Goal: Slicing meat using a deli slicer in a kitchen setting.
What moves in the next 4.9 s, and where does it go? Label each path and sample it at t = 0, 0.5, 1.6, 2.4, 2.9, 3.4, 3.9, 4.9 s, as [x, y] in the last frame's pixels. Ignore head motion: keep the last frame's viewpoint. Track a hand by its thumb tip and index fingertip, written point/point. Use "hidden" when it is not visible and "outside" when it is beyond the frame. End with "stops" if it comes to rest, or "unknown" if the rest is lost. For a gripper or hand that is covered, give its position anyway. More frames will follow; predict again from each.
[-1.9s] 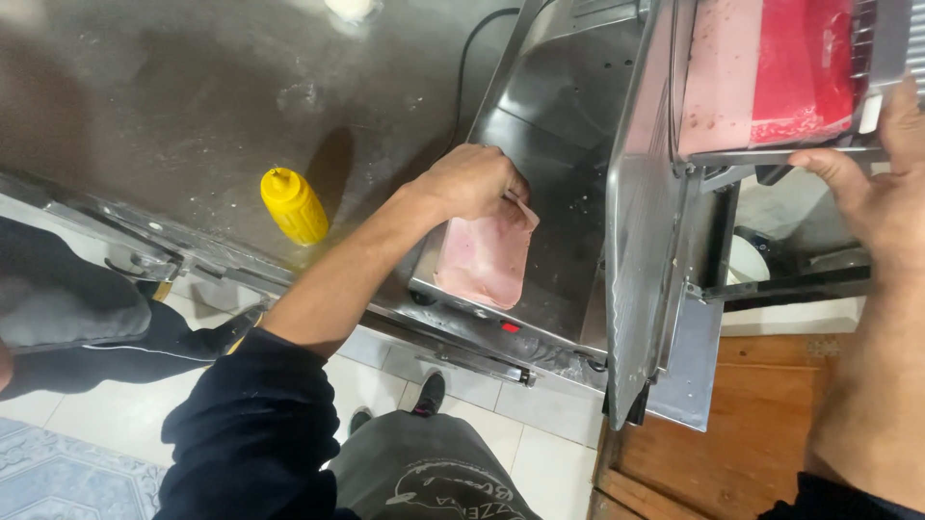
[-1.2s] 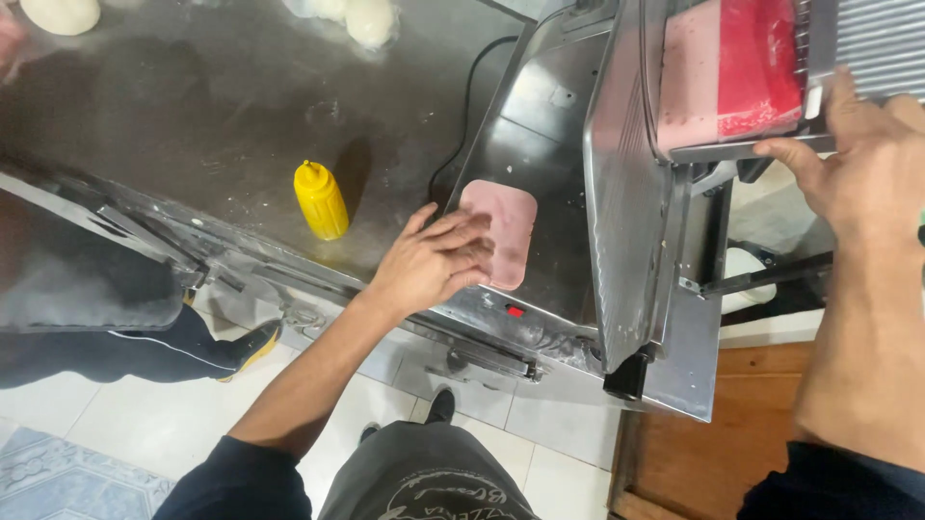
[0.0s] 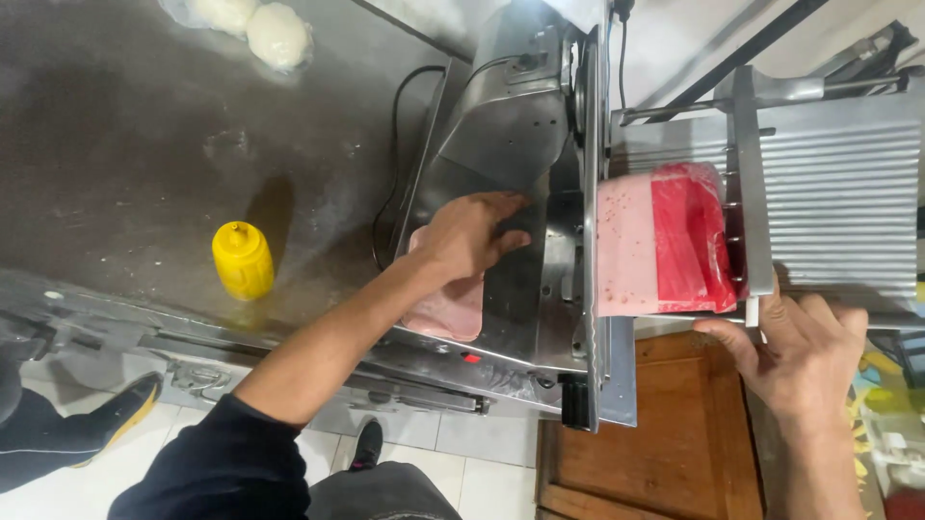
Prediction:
ham block in red wrapper: [662, 241] [668, 193] [672, 138] [668, 138] [664, 137] [669, 147] [656, 240] [652, 188]
ridged metal slicer carriage: [788, 209] [784, 161] [773, 131] [764, 134] [758, 133] [773, 143] [787, 215] [761, 154]
thin pink ham slice: hidden [575, 204] [488, 299] [455, 295] [451, 294] [447, 283] stops
left hand: [526, 238]/[525, 199] [556, 199]/[559, 184] [508, 275]/[501, 264] [483, 260]/[481, 249] [481, 265]/[478, 242] [442, 359]/[447, 329] [434, 325]/[437, 311] [557, 198]/[559, 180]
right hand: [702, 319]/[760, 260] [695, 268]/[751, 215] [700, 220]/[770, 161] [696, 219]/[765, 161] [690, 217]/[761, 162] [693, 228]/[764, 166] [688, 325]/[759, 275] [679, 267]/[744, 203]

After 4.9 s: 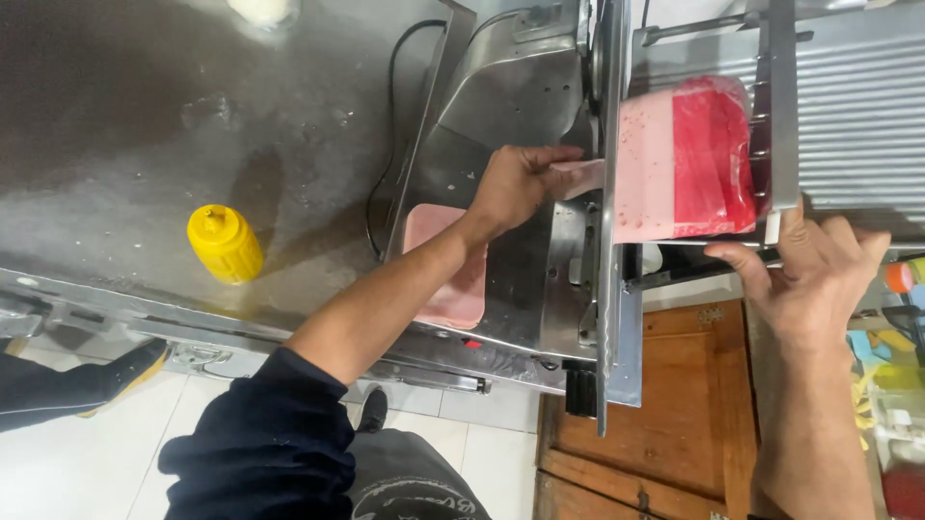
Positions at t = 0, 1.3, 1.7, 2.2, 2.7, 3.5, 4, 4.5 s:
ham block in red wrapper: [682, 162] [696, 113] [699, 108] [703, 112] [686, 196] [676, 232] [684, 173] [683, 118]
ridged metal slicer carriage: [812, 123] [808, 112] [811, 106] [819, 111] [841, 169] [816, 196] [808, 135] [805, 85]
thin pink ham slice: [578, 178] [479, 322] [462, 283] [471, 282] [449, 266] stops
thin pink ham slice: hidden hidden hidden hidden hidden hidden [587, 174] [565, 159]
left hand: [576, 172]/[578, 152] [514, 307]/[503, 287] [488, 249]/[489, 227] [487, 313]/[483, 258] [447, 317]/[450, 299] [552, 202]/[550, 162] [576, 167]/[576, 153] [542, 161]/[545, 155]
right hand: [707, 249]/[787, 179] [721, 200]/[804, 138] [728, 200]/[809, 133] [722, 201]/[811, 130] [715, 287]/[800, 236] [714, 318]/[795, 252] [708, 257]/[783, 191] [708, 207]/[789, 142]

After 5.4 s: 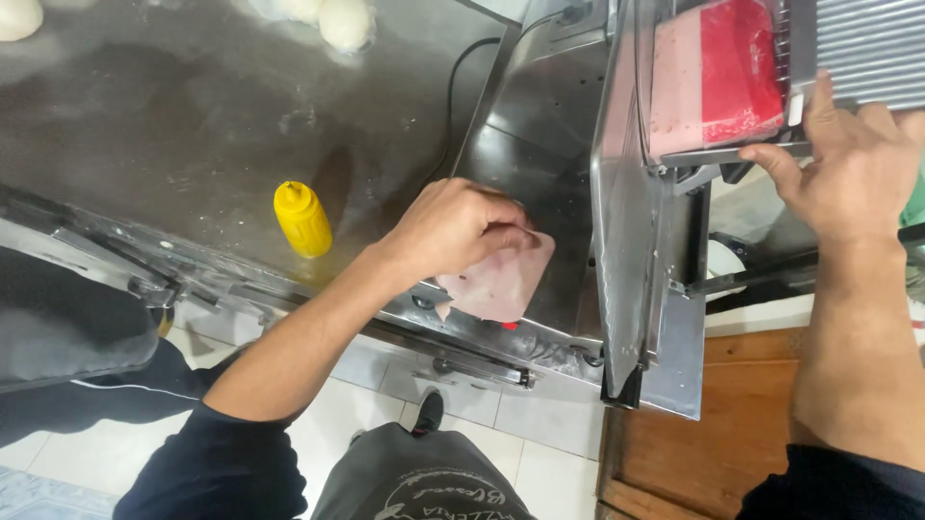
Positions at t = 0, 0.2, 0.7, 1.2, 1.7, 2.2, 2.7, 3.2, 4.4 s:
ham block in red wrapper: [714, 77] [719, 77] [720, 84] [708, 87] [688, 195] [693, 201] [702, 140] [708, 83] [715, 82]
ridged metal slicer carriage: [834, 58] [839, 58] [836, 67] [838, 59] [846, 152] [837, 156] [837, 90] [830, 40] [837, 56]
thin pink ham slice: [496, 274] [488, 259] [488, 250] [477, 231] [477, 231] [477, 231] [477, 231] [477, 231] hidden
thin pink ham slice: hidden hidden hidden hidden hidden hidden [601, 159] [567, 149] [486, 252]
left hand: [522, 242]/[522, 236] [517, 216]/[516, 208] [517, 211]/[507, 199] [472, 303]/[478, 271] [472, 275]/[485, 239] [576, 185]/[578, 148] [592, 154]/[604, 146] [566, 152]/[560, 149] [513, 219]/[507, 203]
right hand: [755, 170]/[835, 96] [752, 166]/[833, 97] [755, 173]/[838, 98] [736, 172]/[825, 102] [728, 288]/[810, 227] [730, 287]/[811, 215] [729, 225]/[812, 155] [738, 168]/[811, 101] [739, 168]/[827, 103]

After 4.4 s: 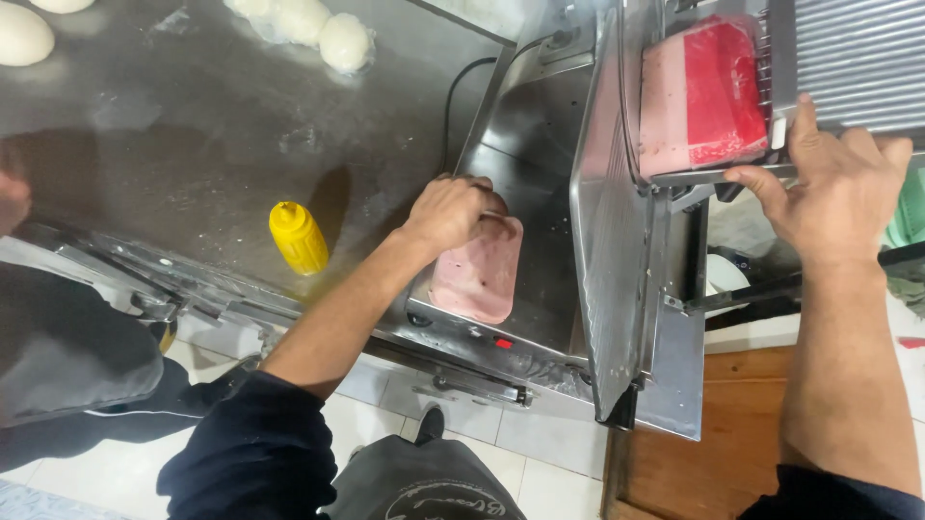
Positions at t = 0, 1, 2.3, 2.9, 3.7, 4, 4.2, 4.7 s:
ham block in red wrapper: [701, 98] [675, 214] [700, 137] [689, 84] [691, 91] stops
ridged metal slicer carriage: [819, 72] [819, 173] [832, 88] [776, 46] [814, 60] stops
thin pink ham slice: [478, 267] [472, 242] [472, 242] [472, 242] hidden hidden hidden hidden
thin pink ham slice: hidden hidden [589, 166] [529, 166] [484, 281] [476, 264] [476, 264] [478, 254]
left hand: [505, 234]/[500, 218] [471, 245]/[471, 236] [585, 165]/[586, 167] [546, 162]/[544, 154] [518, 262]/[510, 250] [508, 234]/[503, 219] [505, 235]/[503, 219] [490, 260]/[496, 238]
right hand: [728, 181]/[812, 117] [710, 305]/[785, 243] [724, 219]/[808, 138] [714, 159]/[769, 102] [711, 173]/[794, 101] [713, 178]/[797, 105] [711, 176]/[797, 103] [705, 177]/[790, 101]

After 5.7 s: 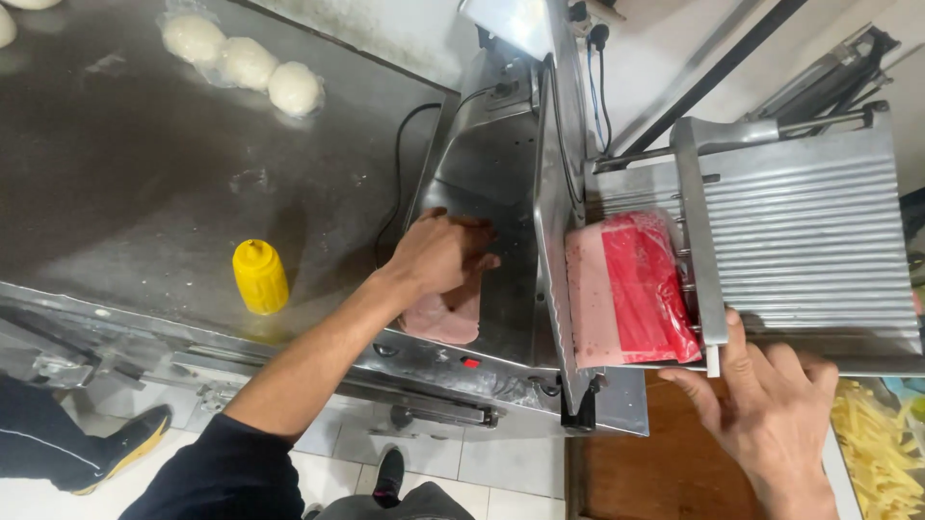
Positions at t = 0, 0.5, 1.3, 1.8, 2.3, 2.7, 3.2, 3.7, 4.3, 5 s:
ham block in red wrapper: [630, 289] [628, 240] [625, 165] [625, 154] [632, 152] [630, 155] [620, 216] [622, 279] [624, 231] [624, 166]
ridged metal slicer carriage: [754, 253] [742, 201] [722, 127] [716, 128] [730, 127] [729, 131] [733, 182] [740, 238] [731, 194] [724, 132]
thin pink ham slice: hidden hidden [525, 209] [488, 267] [449, 327] [446, 315] [436, 308] stops
left hand: [495, 265]/[485, 253] [543, 233]/[535, 203] [517, 217]/[516, 217] [508, 264]/[490, 253] [477, 292]/[476, 277] [469, 287]/[467, 254] [443, 325]/[437, 286] [464, 258]/[472, 240] [542, 229]/[540, 203] [508, 225]/[517, 214]
right hand: [668, 374]/[736, 305] [667, 317]/[730, 255] [658, 235]/[715, 175] [651, 222]/[714, 160] [657, 221]/[721, 162] [650, 224]/[718, 161] [650, 289]/[708, 231] [667, 361]/[723, 288] [659, 304]/[714, 236] [652, 235]/[706, 167]

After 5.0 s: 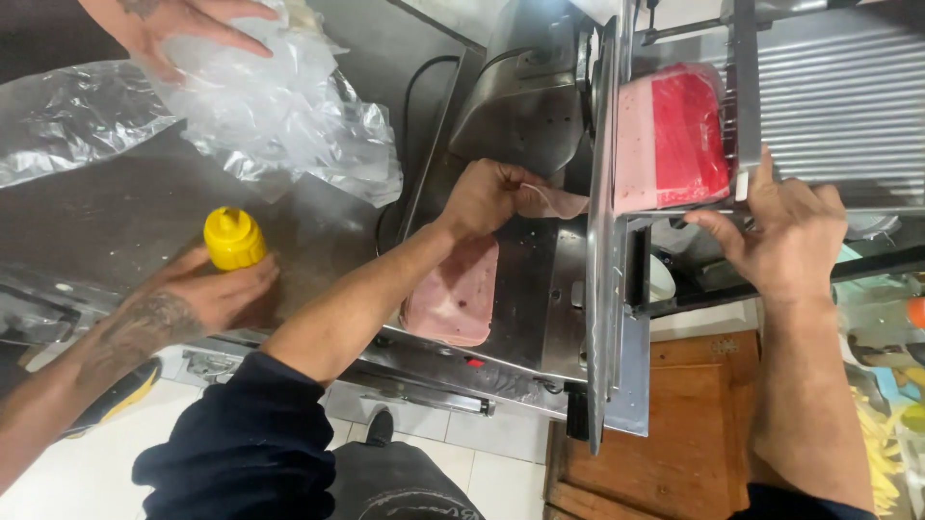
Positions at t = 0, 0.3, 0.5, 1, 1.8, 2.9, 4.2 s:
ham block in red wrapper: [671, 140] [671, 126] [674, 123] [675, 122] [672, 141] [666, 241] [672, 127]
ridged metal slicer carriage: [792, 108] [787, 98] [789, 100] [797, 94] [805, 114] [798, 214] [791, 99]
thin pink ham slice: [554, 201] [519, 232] [520, 262] [471, 295] [466, 282] stops
left hand: [536, 198]/[546, 186] [529, 218]/[514, 205] [506, 253]/[516, 251] [502, 266]/[496, 244] [456, 298]/[453, 273] [561, 223]/[558, 188] [540, 183]/[533, 180]
right hand: [692, 219]/[764, 147] [686, 203]/[767, 135] [689, 203]/[768, 134] [691, 200]/[767, 133] [690, 213]/[760, 141] [699, 326]/[768, 252] [692, 204]/[763, 121]

